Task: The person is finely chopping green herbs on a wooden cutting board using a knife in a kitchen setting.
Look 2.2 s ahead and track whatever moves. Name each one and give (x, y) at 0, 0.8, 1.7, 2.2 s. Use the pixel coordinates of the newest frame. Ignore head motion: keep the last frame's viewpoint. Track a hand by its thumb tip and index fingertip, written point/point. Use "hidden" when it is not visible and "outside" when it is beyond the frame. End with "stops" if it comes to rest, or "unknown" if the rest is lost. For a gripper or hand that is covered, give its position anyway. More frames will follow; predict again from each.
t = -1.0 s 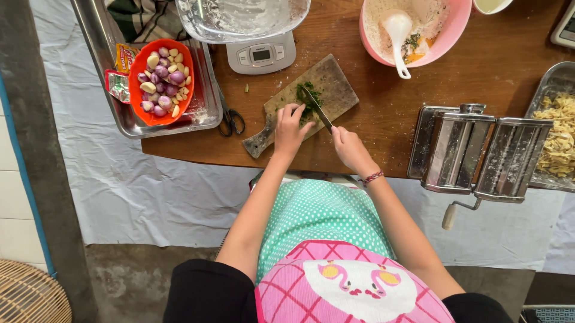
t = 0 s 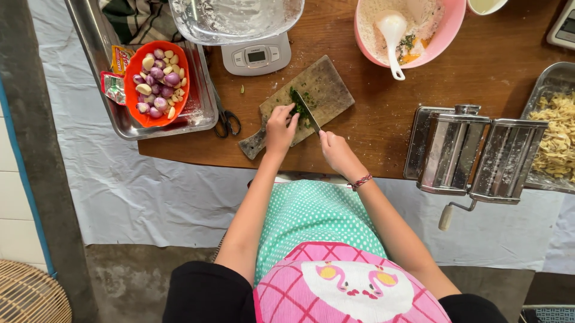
left hand: (297, 114)/(294, 103) (296, 110)/(297, 110) (283, 100)/(285, 92) (297, 111)/(300, 105)

